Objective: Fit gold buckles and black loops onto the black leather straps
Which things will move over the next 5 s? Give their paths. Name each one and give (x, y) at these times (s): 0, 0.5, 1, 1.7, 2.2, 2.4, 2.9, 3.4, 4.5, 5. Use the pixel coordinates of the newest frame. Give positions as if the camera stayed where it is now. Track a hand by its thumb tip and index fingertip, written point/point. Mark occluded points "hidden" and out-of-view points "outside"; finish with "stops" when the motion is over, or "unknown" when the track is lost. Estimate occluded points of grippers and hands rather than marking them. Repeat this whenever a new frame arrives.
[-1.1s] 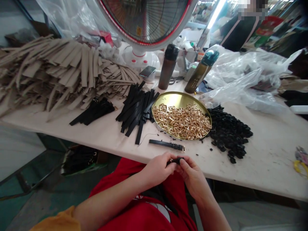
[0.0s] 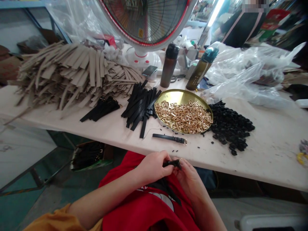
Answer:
black leather strap with gold buckle: (172, 164) (175, 164) (175, 167) (171, 178) (171, 179) (171, 175) (172, 179) (171, 177) (170, 183) (172, 180)
small black loop: (176, 164) (178, 164) hidden hidden (174, 178) (175, 175) (174, 176) (173, 177) hidden (174, 180)
left hand: (173, 166)/(170, 164) (173, 167)/(174, 169) (175, 173)/(174, 173) (171, 177)/(172, 177) (173, 177)/(173, 180) (173, 181)/(170, 186) (172, 184)/(169, 188) (173, 185)/(169, 186) (172, 187)/(168, 192) (175, 188)/(170, 190)
right hand: (179, 159)/(175, 160) (180, 161)/(176, 161) (178, 163)/(181, 162) (174, 176)/(175, 177) (177, 173)/(177, 177) (179, 171)/(179, 174) (176, 175)/(176, 177) (176, 173)/(176, 176) (174, 179)/(173, 182) (178, 174)/(176, 177)

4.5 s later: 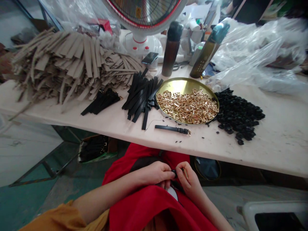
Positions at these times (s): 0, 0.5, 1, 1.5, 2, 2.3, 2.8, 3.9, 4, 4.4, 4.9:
black leather strap with gold buckle: (174, 173) (175, 170) (175, 177) (173, 171) (172, 169) (172, 174) (175, 173) (171, 129) stops
black leather strap: hidden hidden hidden hidden hidden hidden hidden (157, 88) (151, 96) (164, 104) (175, 135)
left hand: (176, 176)/(172, 181) (179, 177)/(174, 180) (177, 178)/(172, 186) (176, 178)/(171, 181) (174, 175)/(171, 178) (172, 173)/(168, 181) (176, 176)/(172, 182) (152, 95)/(149, 95) (151, 94)/(149, 95) (167, 102)/(163, 99) (184, 130)/(181, 134)
right hand: (177, 169)/(177, 172) (181, 164)/(179, 167) (179, 172)/(178, 176) (180, 166)/(179, 170) (178, 163)/(177, 168) (177, 167)/(174, 170) (181, 167)/(174, 162) (193, 125)/(192, 125) (194, 126)/(192, 125) (196, 130)/(202, 120) (215, 140)/(211, 142)

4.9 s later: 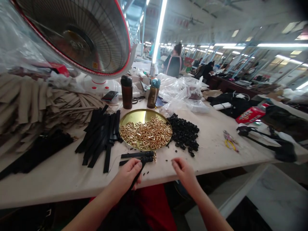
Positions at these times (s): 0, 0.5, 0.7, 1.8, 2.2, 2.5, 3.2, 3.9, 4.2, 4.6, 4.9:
black leather strap: (138, 173) (147, 185) (143, 188) (140, 182) (151, 171) (147, 169) (143, 184) (133, 162) (133, 159) (134, 170) (132, 178)
small black loop: hidden (188, 152) (185, 152) (183, 148) (164, 159) (152, 166) (151, 176) hidden hidden hidden hidden
gold buckle: hidden hidden hidden hidden hidden hidden hidden (152, 145) (147, 149) (143, 158) (135, 171)
left hand: (144, 165)/(143, 170) (150, 192)/(155, 186) (149, 186)/(153, 179) (139, 191)/(145, 192) (150, 175)/(154, 180) (143, 172)/(149, 174) (140, 193)/(145, 181) (131, 166)/(132, 172) (132, 164)/(134, 169) (131, 177)/(135, 180) (131, 183)/(134, 188)
right hand: (174, 164)/(172, 166) (189, 149)/(189, 150) (185, 149)/(186, 150) (185, 148)/(184, 144) (164, 160)/(165, 157) (155, 164)/(154, 165) (149, 179)/(151, 174) (152, 144)/(153, 147) (148, 149)/(148, 150) (144, 163)/(145, 155) (143, 175)/(140, 168)

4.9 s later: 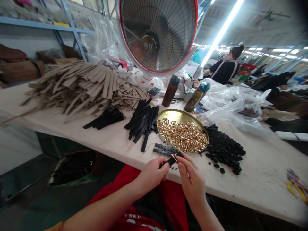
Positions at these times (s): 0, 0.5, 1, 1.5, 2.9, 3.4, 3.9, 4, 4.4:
black leather strap: (171, 161) (173, 163) (175, 175) (178, 179) (182, 164) (180, 173) (177, 180) (176, 178) (174, 175)
gold buckle: (175, 157) (170, 167) (172, 175) (174, 178) hidden hidden (176, 181) (175, 180) (174, 175)
small black loop: hidden hidden hidden hidden (191, 164) (189, 172) (183, 179) (180, 178) (178, 174)
left hand: (170, 165)/(171, 170) (171, 167)/(168, 173) (172, 176)/(168, 182) (181, 184)/(174, 190) (185, 165)/(187, 168) (181, 175)/(181, 179) (177, 184)/(181, 177) (175, 182)/(179, 175) (173, 175)/(171, 172)
right hand: (182, 163)/(179, 156) (174, 166)/(171, 164) (174, 172)/(174, 173) (179, 180)/(180, 182) (193, 165)/(194, 167) (192, 173)/(191, 172) (185, 178)/(183, 175) (183, 177)/(181, 176) (190, 173)/(181, 172)

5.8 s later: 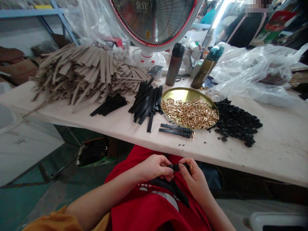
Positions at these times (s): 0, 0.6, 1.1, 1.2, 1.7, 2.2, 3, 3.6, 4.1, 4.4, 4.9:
black leather strap: (174, 167) (176, 168) (185, 133) (185, 130) (175, 131) stops
black leather strap: hidden hidden hidden hidden (149, 98) (139, 114) (175, 143) (182, 140) (186, 145) (187, 146) (186, 148)
gold buckle: (190, 168) (186, 170) (194, 136) (194, 132) (192, 135) stops
left hand: (174, 174)/(174, 171) (176, 172)/(178, 170) (188, 137)/(183, 137) (185, 129)/(182, 127) (146, 108)/(147, 108) (140, 119)/(140, 118) (173, 151)/(176, 151) (183, 145)/(183, 147) (186, 150)/(186, 153) (185, 152)/(186, 155) (182, 156)/(188, 157)
right hand: (180, 165)/(180, 164) (179, 167)/(177, 170) (193, 135)/(190, 132) (193, 131)/(194, 128) (196, 135)/(195, 133) (176, 139)/(174, 135) (216, 138)/(215, 136) (228, 138)/(228, 137) (224, 137)/(223, 136) (216, 130)/(216, 133) (208, 132)/(209, 133)

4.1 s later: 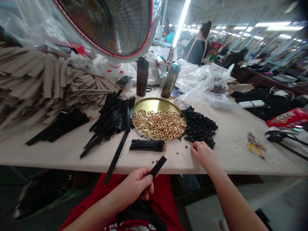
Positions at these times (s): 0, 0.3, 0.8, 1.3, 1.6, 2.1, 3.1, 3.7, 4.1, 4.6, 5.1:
black leather strap: (156, 169) (156, 171) (155, 174) (155, 172) (153, 174) (127, 155) (124, 140) (136, 166) (140, 178) (142, 173) (146, 175)
small black loop: hidden (185, 138) (180, 143) (165, 164) (159, 171) hidden hidden hidden hidden hidden hidden
gold buckle: hidden hidden hidden hidden hidden hidden (158, 133) (145, 174) (151, 168) (143, 173) (143, 175)
left hand: (155, 177)/(157, 179) (154, 180)/(157, 181) (152, 186)/(158, 185) (150, 179)/(153, 183) (148, 177)/(152, 169) (128, 157)/(130, 155) (126, 145)/(125, 141) (142, 175)/(141, 176) (137, 182)/(138, 188) (140, 179)/(143, 180) (144, 180)/(144, 185)
right hand: (192, 146)/(192, 145) (186, 140)/(186, 143) (178, 145)/(180, 146) (167, 165)/(167, 162) (160, 172)/(162, 168) (155, 165)/(154, 162) (159, 130)/(160, 132) (145, 177)/(144, 166) (153, 170)/(153, 164) (145, 176)/(145, 173) (144, 180)/(144, 182)

